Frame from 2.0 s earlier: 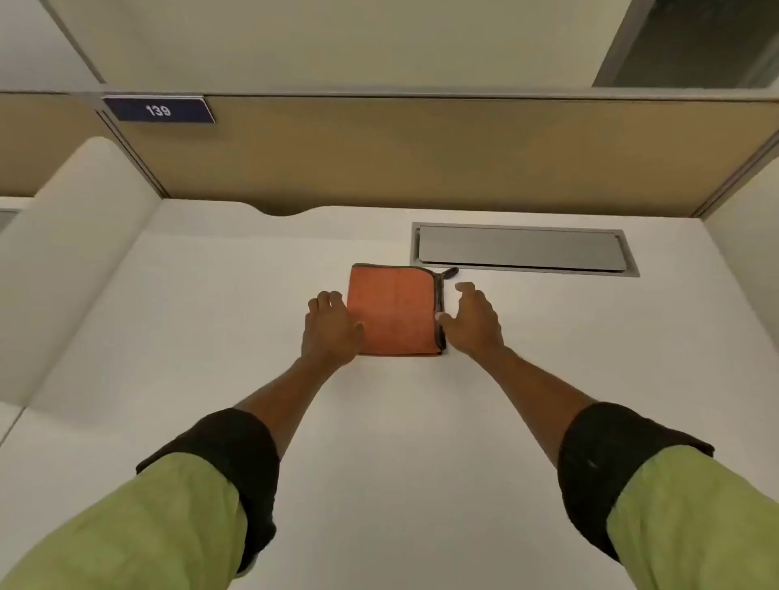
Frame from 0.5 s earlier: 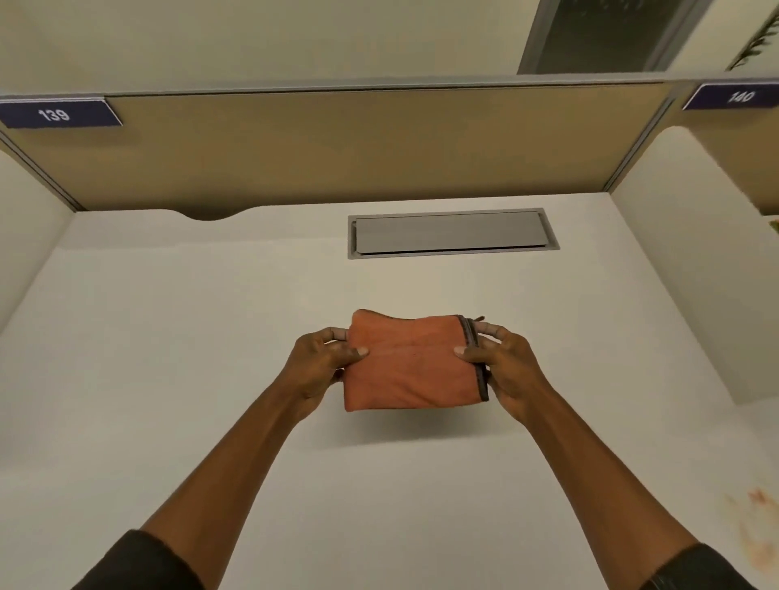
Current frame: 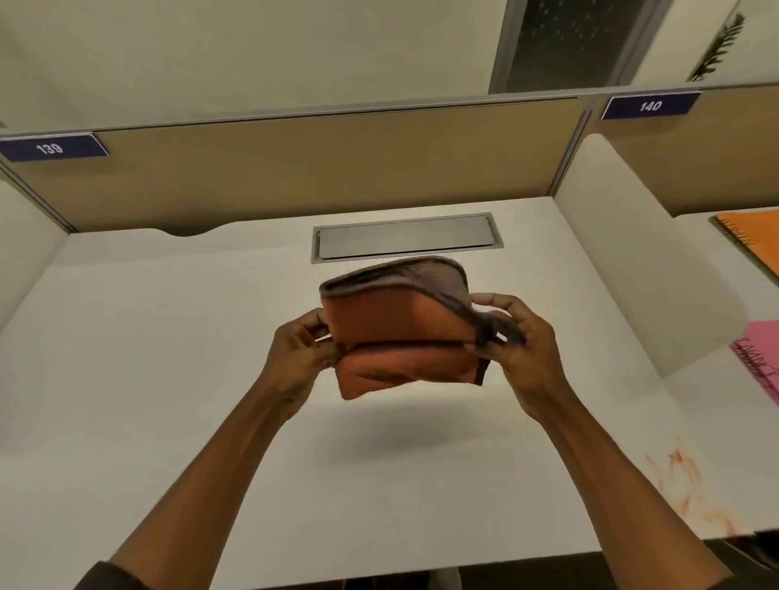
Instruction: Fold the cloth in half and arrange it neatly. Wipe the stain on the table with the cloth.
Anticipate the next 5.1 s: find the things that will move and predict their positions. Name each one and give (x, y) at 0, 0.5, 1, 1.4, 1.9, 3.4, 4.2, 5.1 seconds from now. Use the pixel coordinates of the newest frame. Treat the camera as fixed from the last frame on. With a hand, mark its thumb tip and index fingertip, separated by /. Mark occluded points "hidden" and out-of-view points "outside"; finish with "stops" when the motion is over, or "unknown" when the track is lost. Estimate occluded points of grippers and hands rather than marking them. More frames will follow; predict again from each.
orange cloth with dark trim: (404, 328) (460, 429) (487, 470) (549, 503) (612, 514) (642, 466) (630, 479) (635, 471)
left hand: (356, 342)/(353, 323) (397, 393)/(400, 385) (457, 433)/(456, 403) (515, 440)/(531, 422) (598, 455)/(606, 436) (533, 434)/(529, 400) stops
right hand: (466, 342)/(476, 302) (535, 428)/(546, 419) (551, 515)/(543, 492) (599, 584)/(597, 553) outside/(650, 570) (613, 467)/(635, 420) (610, 487)/(614, 436) (608, 456)/(634, 428)

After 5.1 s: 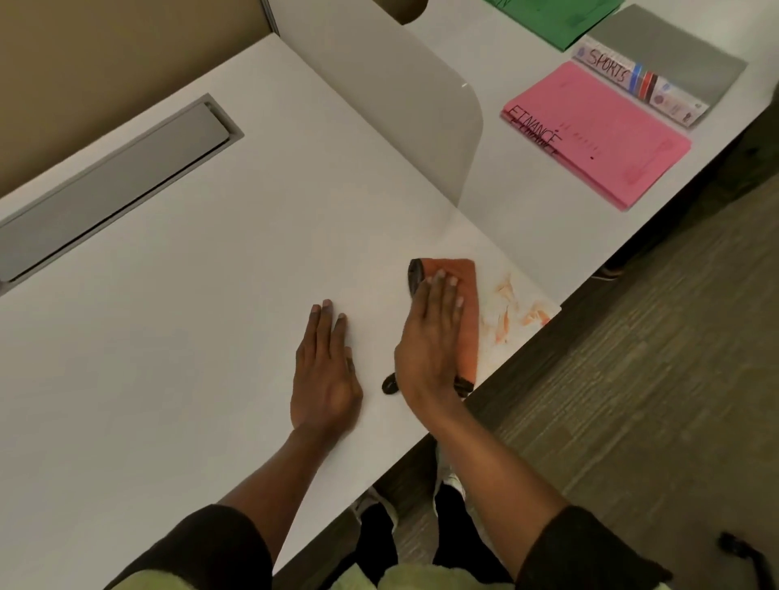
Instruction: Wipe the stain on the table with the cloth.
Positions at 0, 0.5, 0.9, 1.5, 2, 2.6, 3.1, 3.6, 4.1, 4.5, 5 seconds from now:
orange cloth with dark trim: (450, 321) (477, 308) (510, 293) (466, 327) (434, 350) (438, 376) (456, 363) (473, 344) (495, 329) (505, 298) (505, 299)
right hand: (421, 324)/(435, 280) (444, 318)/(460, 271) (481, 303)/(502, 256) (439, 330)/(441, 289) (411, 375)/(406, 330) (418, 394)/(414, 342) (442, 386)/(433, 330) (456, 355)/(452, 306) (471, 329)/(474, 287) (479, 303)/(484, 260) (481, 301)/(489, 256)

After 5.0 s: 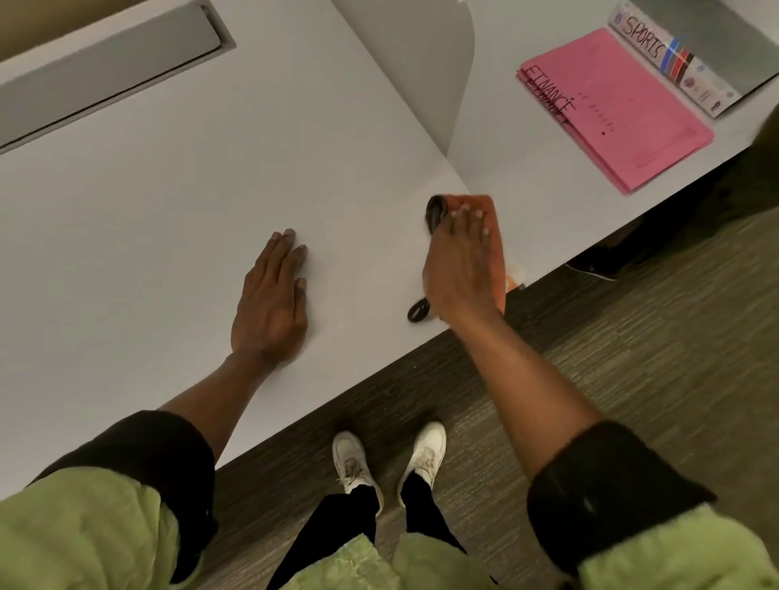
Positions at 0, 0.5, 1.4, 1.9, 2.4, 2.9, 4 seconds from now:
orange cloth with dark trim: (471, 255) (476, 275) (470, 327) (480, 322) (449, 320) (469, 221) (509, 267)
right hand: (446, 253)/(463, 208) (453, 270)/(467, 227) (439, 324)/(457, 284) (461, 350)/(463, 290) (435, 344)/(418, 294) (449, 220)/(442, 178) (498, 298)/(486, 241)

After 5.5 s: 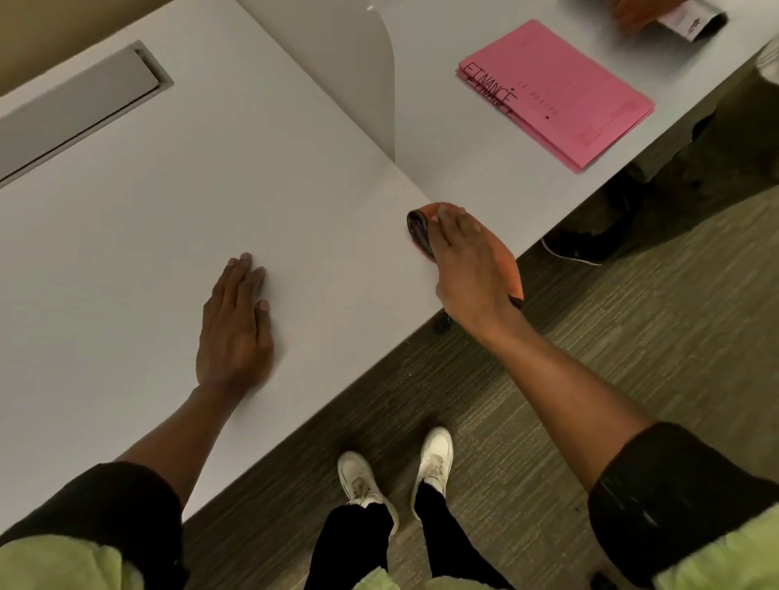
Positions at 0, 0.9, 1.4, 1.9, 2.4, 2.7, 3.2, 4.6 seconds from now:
orange cloth with dark trim: (472, 257) (389, 369) (470, 291) (463, 310) (449, 316) (488, 274) (463, 306) (567, 255)
left hand: (261, 300)/(258, 270) (265, 306)/(259, 274) (281, 311)/(277, 285) (374, 284)/(353, 258) (367, 285)/(353, 258) (367, 285)/(352, 259) (366, 285)/(352, 258) (431, 236)/(405, 235)
right hand: (453, 265)/(440, 218) (380, 377)/(422, 350) (454, 306)/(508, 275) (447, 313)/(495, 282) (438, 321)/(483, 298) (489, 286)/(520, 253) (456, 321)/(491, 282) (576, 252)/(572, 213)

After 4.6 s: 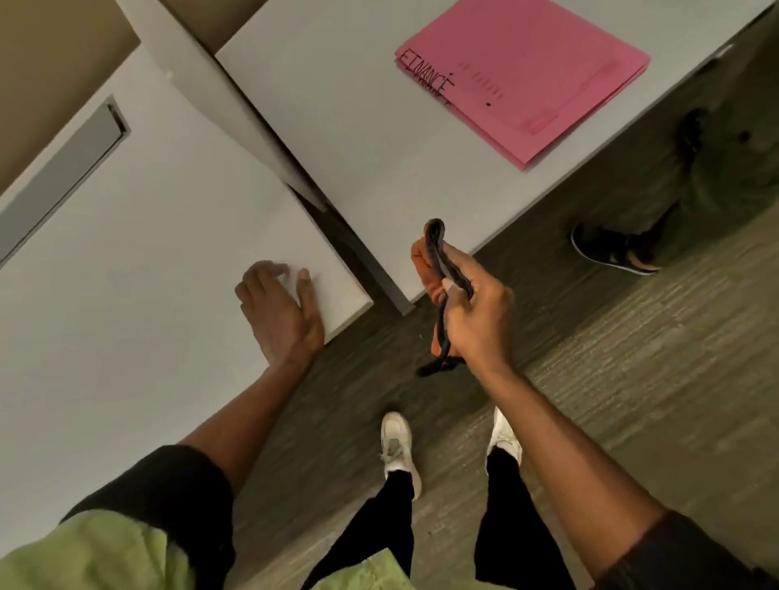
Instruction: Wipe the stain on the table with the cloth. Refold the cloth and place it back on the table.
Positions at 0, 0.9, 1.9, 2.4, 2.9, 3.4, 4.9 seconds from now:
orange cloth with dark trim: (441, 292) (359, 282) (376, 324) (325, 233) (383, 351) (311, 293) (151, 464)
left hand: (301, 273)/(285, 270) (296, 281)/(284, 272) (297, 288)/(285, 273) (296, 286)/(284, 273) (289, 283)/(285, 272) (204, 359)/(191, 345) (112, 465)/(124, 459)
right hand: (452, 289)/(447, 244) (357, 273)/(343, 240) (378, 310)/(361, 275) (324, 225)/(302, 202) (392, 332)/(373, 298) (326, 303)/(302, 263) (154, 468)/(120, 454)

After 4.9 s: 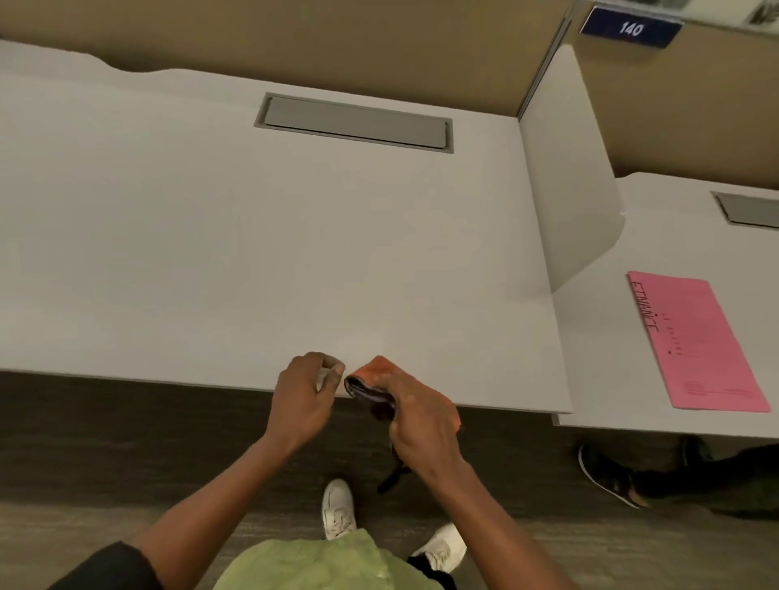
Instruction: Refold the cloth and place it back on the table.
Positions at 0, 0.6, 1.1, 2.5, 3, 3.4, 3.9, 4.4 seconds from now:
orange cloth with dark trim: (396, 399) (412, 353) (429, 298) (202, 133) (223, 132) (225, 136) stops
left hand: (339, 366)/(341, 367) (383, 321)/(392, 343) (419, 296)/(424, 283) (138, 105)/(153, 96) (171, 99)/(180, 92) (205, 127)/(198, 95) (206, 165)/(208, 123) (205, 144)/(206, 125)
right hand: (393, 403)/(375, 371) (435, 342)/(418, 321) (432, 300)/(430, 269) (258, 123)/(261, 120) (269, 112)/(273, 108) (254, 136)/(262, 120) (229, 177)/(254, 138) (235, 157)/(266, 129)

